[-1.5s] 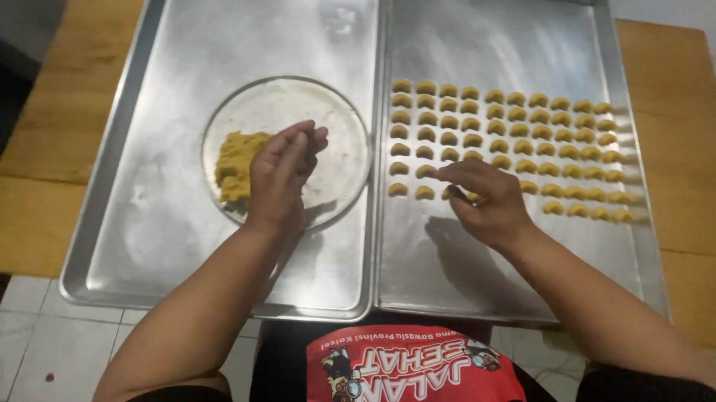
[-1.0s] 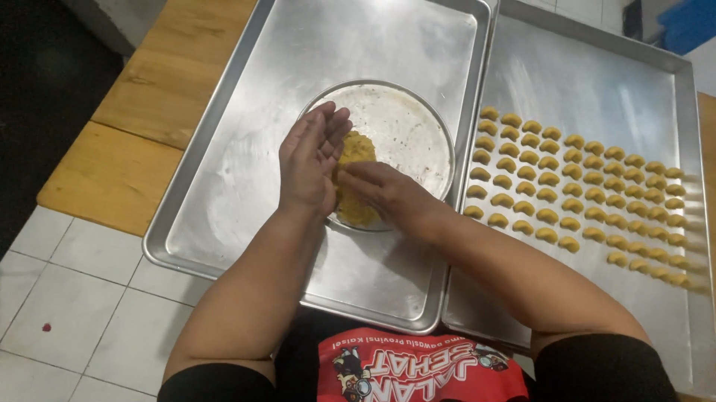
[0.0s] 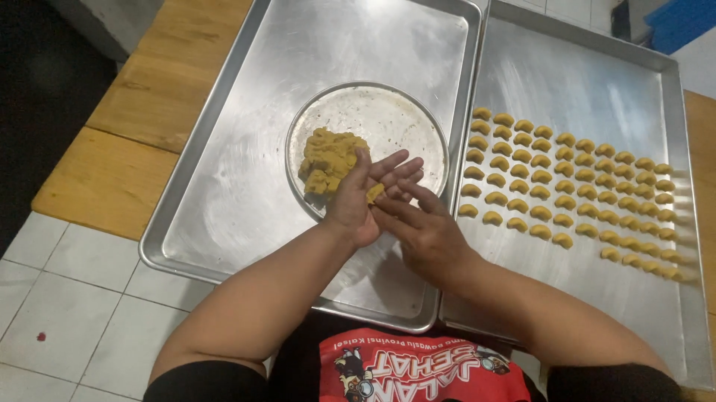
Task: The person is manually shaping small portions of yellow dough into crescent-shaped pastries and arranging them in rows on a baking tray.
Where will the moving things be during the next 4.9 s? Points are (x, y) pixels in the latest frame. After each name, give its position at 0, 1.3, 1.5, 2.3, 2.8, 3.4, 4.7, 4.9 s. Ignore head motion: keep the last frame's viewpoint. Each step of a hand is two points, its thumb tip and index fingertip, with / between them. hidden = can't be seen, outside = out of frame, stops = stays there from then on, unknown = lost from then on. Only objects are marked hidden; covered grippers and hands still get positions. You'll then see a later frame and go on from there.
small yellow dough piece: (375, 192) (519, 232) (546, 239) (542, 232) (540, 228) (513, 229) (615, 262) (604, 246)
left hand: (354, 149)/(405, 152) (504, 161)/(585, 185) (498, 177)/(565, 178) (535, 214)/(603, 177) (509, 194)/(551, 171) (491, 165)/(569, 197) (644, 242)/(616, 202) (632, 244)/(608, 206)
right hand: (392, 217)/(373, 215) (478, 304)/(537, 200) (559, 245)/(646, 163) (591, 219)/(646, 156) (566, 211)/(630, 155) (577, 199)/(654, 156) (622, 265)/(620, 261) (617, 250)/(616, 246)

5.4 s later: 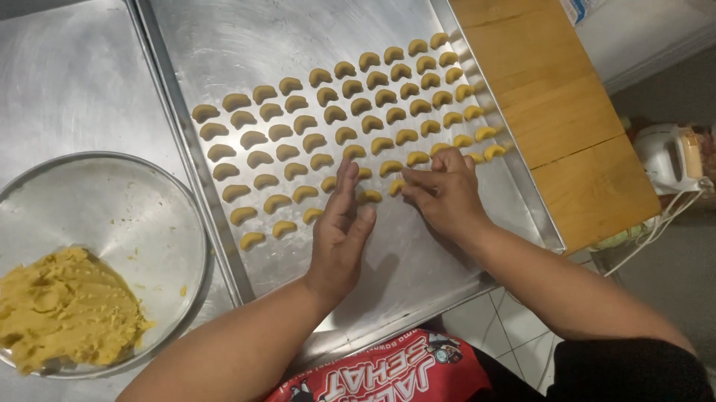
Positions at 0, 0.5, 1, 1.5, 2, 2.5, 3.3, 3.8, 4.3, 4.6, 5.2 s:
small yellow dough piece: hidden hidden hidden hidden (126, 314) (74, 343) hidden hidden (199, 349) (200, 352) (200, 357)
left hand: (369, 212)/(351, 165) (334, 220)/(328, 179) (16, 328)/(30, 297) outside outside (0, 315)/(86, 258) outside/(72, 301) outside/(22, 388) (76, 309)/(192, 285) (95, 303)/(210, 263) (90, 313)/(210, 254)
right hand: (407, 189)/(406, 177) (408, 181)/(411, 155) (233, 265)/(205, 266) (114, 304)/(62, 304) (134, 312)/(118, 307) (109, 362)/(82, 372) outside outside/(4, 323) (157, 386)/(126, 225) outside outside/(135, 303)

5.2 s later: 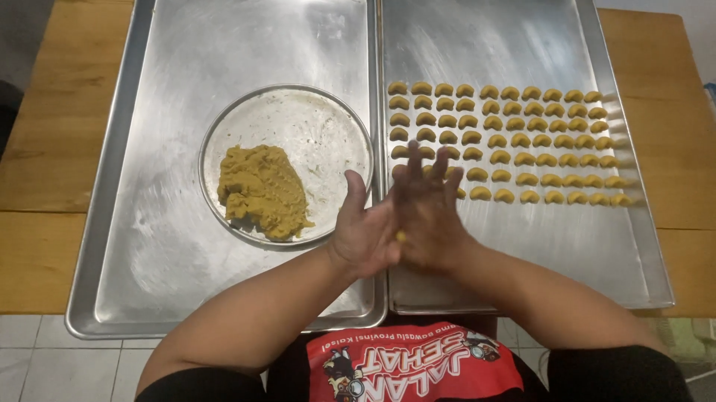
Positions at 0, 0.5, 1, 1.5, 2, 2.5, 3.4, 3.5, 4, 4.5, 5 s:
small yellow dough piece: (401, 236) (399, 238) (400, 236) (401, 232) hidden hidden (391, 227) (393, 229) (406, 235) (411, 210) (400, 209)
left hand: (339, 176)/(426, 169) (340, 179)/(428, 171) (355, 191)/(417, 159) (352, 204)/(407, 159) (356, 203)/(418, 156) (355, 201)/(409, 165) (335, 178)/(410, 163) (340, 178)/(411, 162) (394, 211)/(401, 170) (350, 172)/(362, 145) (361, 169)/(368, 153)
right hand: (385, 269)/(388, 174) (399, 241)/(409, 145) (391, 240)/(417, 143) (407, 215)/(441, 133) (400, 241)/(433, 147) (396, 227)/(444, 141) (391, 241)/(395, 218) (390, 240)/(392, 217) (398, 238)/(394, 226) (412, 213)/(416, 203) (404, 212)/(409, 202)

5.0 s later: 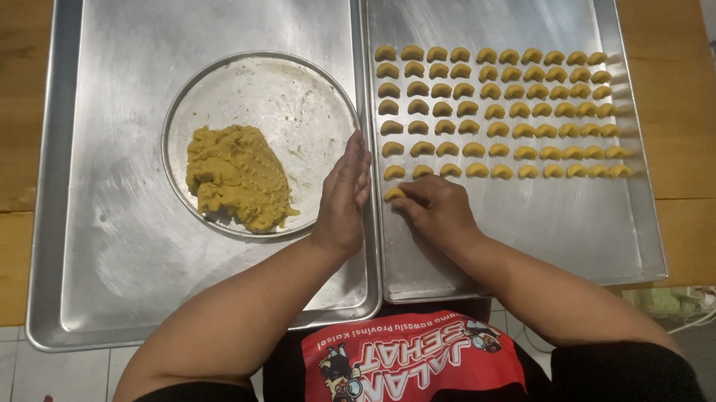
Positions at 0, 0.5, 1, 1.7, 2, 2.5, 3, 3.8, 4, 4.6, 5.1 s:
small yellow dough piece: hidden hidden hidden (290, 193) (263, 181) (301, 206) (203, 160) (248, 178) (283, 209) hidden hidden
left hand: (350, 154)/(356, 133) (265, 127)/(287, 99) (170, 124)/(181, 94) (197, 127)/(223, 106) (222, 142)/(299, 130) (219, 157)/(327, 139) (148, 117)/(194, 86) (158, 142)/(254, 104) (216, 158)/(310, 127) (276, 197)/(344, 145) (321, 164)/(418, 157)
right hand: (397, 196)/(402, 184) (400, 198)/(403, 181) (272, 196)/(244, 156) (292, 196)/(286, 184) (293, 204)/(255, 188) (318, 184)/(299, 160) (327, 208)/(312, 205) (304, 200)/(294, 200) (285, 214)/(279, 209) (358, 327)/(318, 212) (377, 296)/(366, 198)

